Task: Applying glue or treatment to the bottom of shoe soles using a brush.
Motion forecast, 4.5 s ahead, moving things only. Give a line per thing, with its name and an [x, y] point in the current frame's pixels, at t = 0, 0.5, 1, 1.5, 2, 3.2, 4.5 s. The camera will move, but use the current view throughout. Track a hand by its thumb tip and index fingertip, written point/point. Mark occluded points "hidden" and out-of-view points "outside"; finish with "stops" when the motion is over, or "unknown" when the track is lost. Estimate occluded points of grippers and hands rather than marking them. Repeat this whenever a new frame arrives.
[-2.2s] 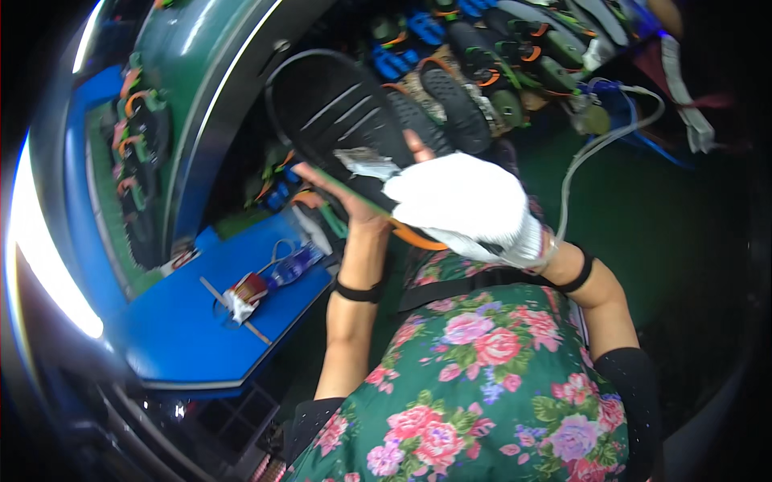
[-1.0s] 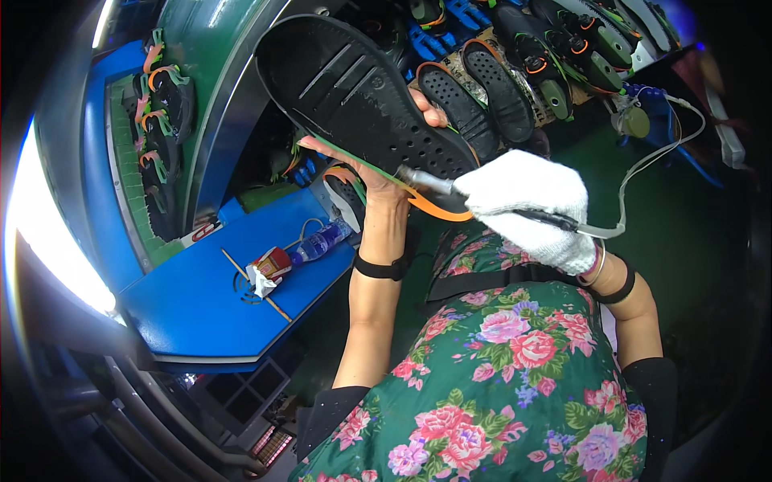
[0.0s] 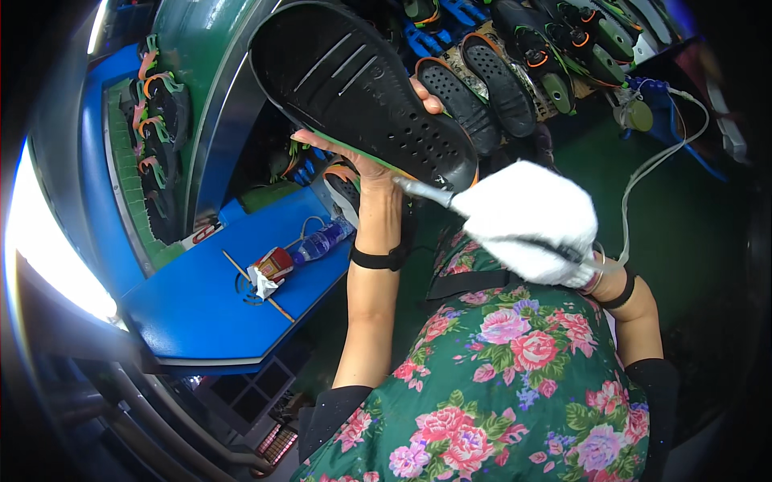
glue brush with feed tube: [446, 199] [465, 202] [458, 220] [481, 153] [474, 148] [443, 114] [443, 175]
black sole with orange and green trim: [362, 99] [391, 108] [449, 125] [462, 147] [449, 144] [429, 129] [371, 98]
left hand: [285, 155]/[385, 67] [287, 145]/[402, 70] [371, 110]/[468, 103] [423, 129]/[466, 123] [378, 155]/[449, 127] [377, 148]/[453, 103] [332, 132]/[413, 68]
right hand: [486, 241]/[468, 230] [493, 215]/[486, 208] [493, 258]/[468, 258] [510, 169]/[500, 153] [504, 179]/[490, 164] [479, 159]/[465, 144] [476, 212]/[464, 205]

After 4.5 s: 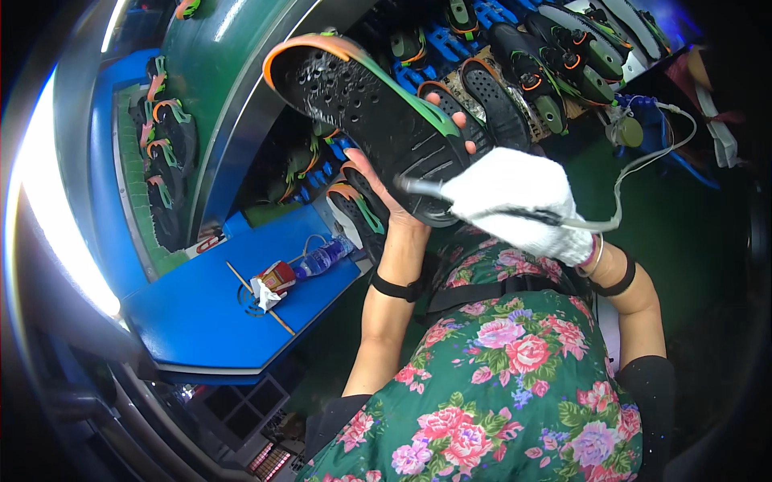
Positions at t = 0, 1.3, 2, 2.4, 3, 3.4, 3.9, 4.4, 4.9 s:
glue brush with feed tube: [442, 190] [449, 206] [511, 135] [491, 163] [587, 130] [613, 119] [577, 117] [458, 195] [424, 188]
black sole with orange and green trim: [376, 120] [436, 113] [240, 142] [201, 117] hidden hidden hidden hidden hidden
black sole with orange and green trim: hidden hidden hidden hidden hidden hidden outside [427, 242] [431, 215]
left hand: [340, 151]/[415, 93] [376, 133]/[444, 116] [191, 219]/[249, 108] [187, 144]/[213, 83] unknown
right hand: [472, 225]/[461, 218] [475, 218]/[467, 208] [538, 143]/[526, 121] [518, 163]/[505, 147] [610, 134]/[596, 124] [632, 129]/[624, 120] [601, 125]/[598, 98] [492, 179]/[469, 165] [453, 199]/[437, 175]

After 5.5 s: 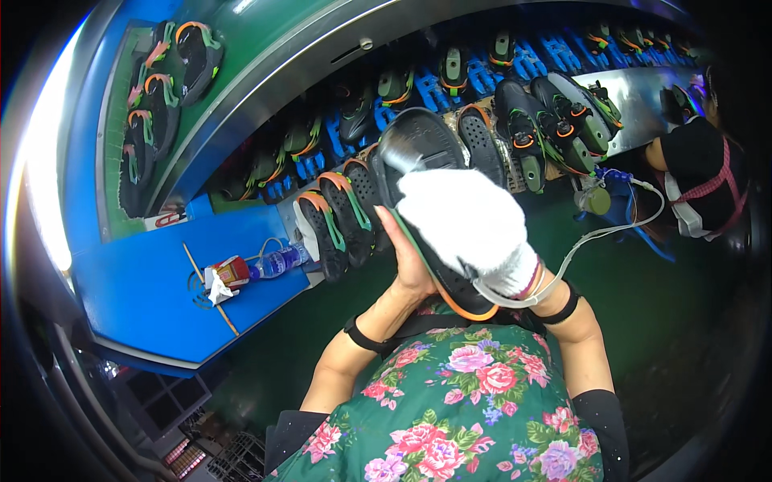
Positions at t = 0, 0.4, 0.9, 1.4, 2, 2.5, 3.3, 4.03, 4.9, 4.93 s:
glue brush with feed tube: [413, 166] [401, 194] [415, 189] [409, 228] [425, 245] [443, 243] [444, 255] [428, 260] [447, 253] [443, 258]
black sole with orange and green trim: [428, 205] [419, 199] [407, 209] [393, 192] [386, 176] [374, 177] [376, 168] [379, 161] [413, 172] [412, 172]
left hand: [370, 210]/[440, 185] [355, 211]/[420, 187] [355, 205]/[412, 177] [339, 199]/[426, 183] [315, 195]/[416, 165] [297, 204]/[408, 163] [288, 200]/[406, 149] [288, 192]/[407, 140] [316, 168]/[439, 140] [318, 166]/[441, 140]
right hand: [437, 226]/[419, 202] [433, 243]/[416, 217] [441, 243]/[431, 216] [438, 259]/[422, 250] [443, 283]/[429, 274] [464, 279]/[457, 268] [465, 285]/[461, 278] [455, 300]/[450, 293] [463, 291]/[454, 282] [460, 293]/[449, 283]

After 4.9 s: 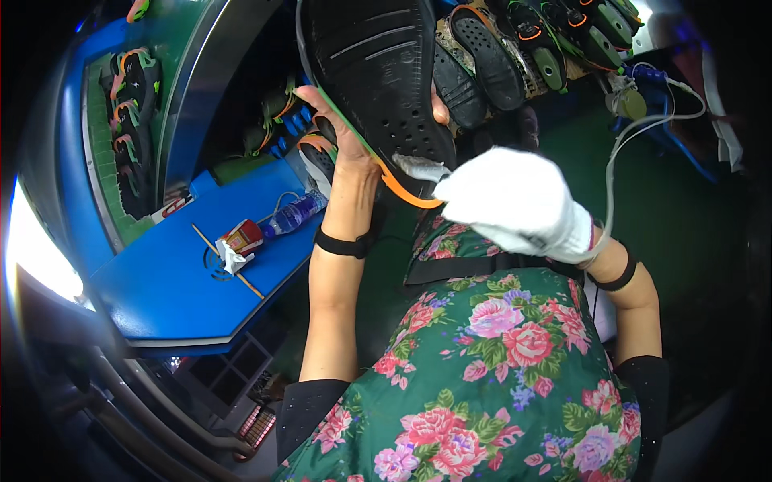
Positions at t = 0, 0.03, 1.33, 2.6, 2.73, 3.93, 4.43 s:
glue brush with feed tube: [442, 174] [437, 180] [433, 119] [393, 90] [412, 54] [421, 135] [414, 182]
black sole with orange and green trim: [380, 84] [379, 85] [425, 132] [406, 89] [399, 88] [350, 61] [409, 67]
left hand: [268, 114]/[402, 41] [270, 111]/[406, 40] [389, 134]/[422, 115] [363, 115]/[431, 80] [352, 109]/[427, 69] [299, 92]/[388, 27] [318, 79]/[433, 47]
right hand: [471, 220]/[454, 209] [469, 222]/[448, 212] [466, 156]/[447, 144] [457, 133]/[428, 104] [459, 126]/[433, 97] [457, 173]/[447, 166] [452, 226]/[423, 218]

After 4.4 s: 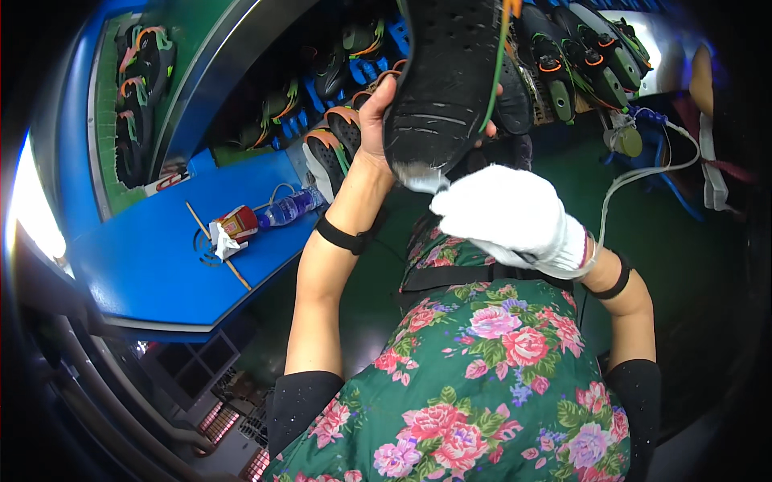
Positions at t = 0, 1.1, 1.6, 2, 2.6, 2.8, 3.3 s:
glue brush with feed tube: [442, 186] [477, 148] [495, 144] [592, 128] [633, 120] [620, 122] [464, 124]
black sole with orange and green trim: [446, 78] [382, 88] [181, 21] [172, 29] stops
black sole with orange and green trim: hidden hidden hidden hidden hidden [378, 28] [443, 179]
left hand: [362, 71]/[471, 64] [308, 139]/[419, 88] [167, 78]/[208, 22] unknown
right hand: [470, 232]/[448, 220] [509, 160]/[502, 142] [520, 151]/[505, 128] [617, 137]/[603, 120] [649, 130]/[643, 113] [643, 132]/[642, 116] [501, 128]/[481, 107]

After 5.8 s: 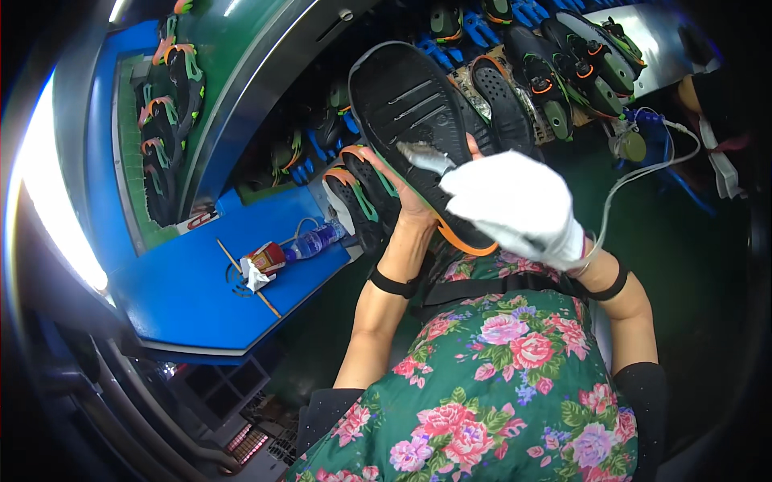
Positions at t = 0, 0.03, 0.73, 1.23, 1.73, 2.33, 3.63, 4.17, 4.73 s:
glue brush with feed tube: [449, 169] [445, 173] [451, 202] [462, 202] [467, 207] [470, 219] [520, 182] [495, 135] [479, 106]
black sole with orange and green trim: [420, 142] [421, 142] [396, 123] [391, 117] [392, 107] [418, 115] [498, 165] [468, 139] [476, 142]
left hand: [347, 160]/[439, 115] [348, 159]/[447, 119] [317, 160]/[420, 93] [307, 160]/[415, 96] [299, 161]/[408, 78] [313, 141]/[431, 75] [466, 163]/[506, 156] [418, 146]/[497, 120] [432, 156]/[497, 141]
right hand: [479, 209]/[467, 197] [474, 218]/[460, 207] [474, 240]/[464, 231] [490, 232]/[485, 226] [494, 241]/[480, 231] [499, 237]/[496, 232] [541, 196]/[536, 187] [523, 180]/[513, 163] [508, 173]/[493, 145]

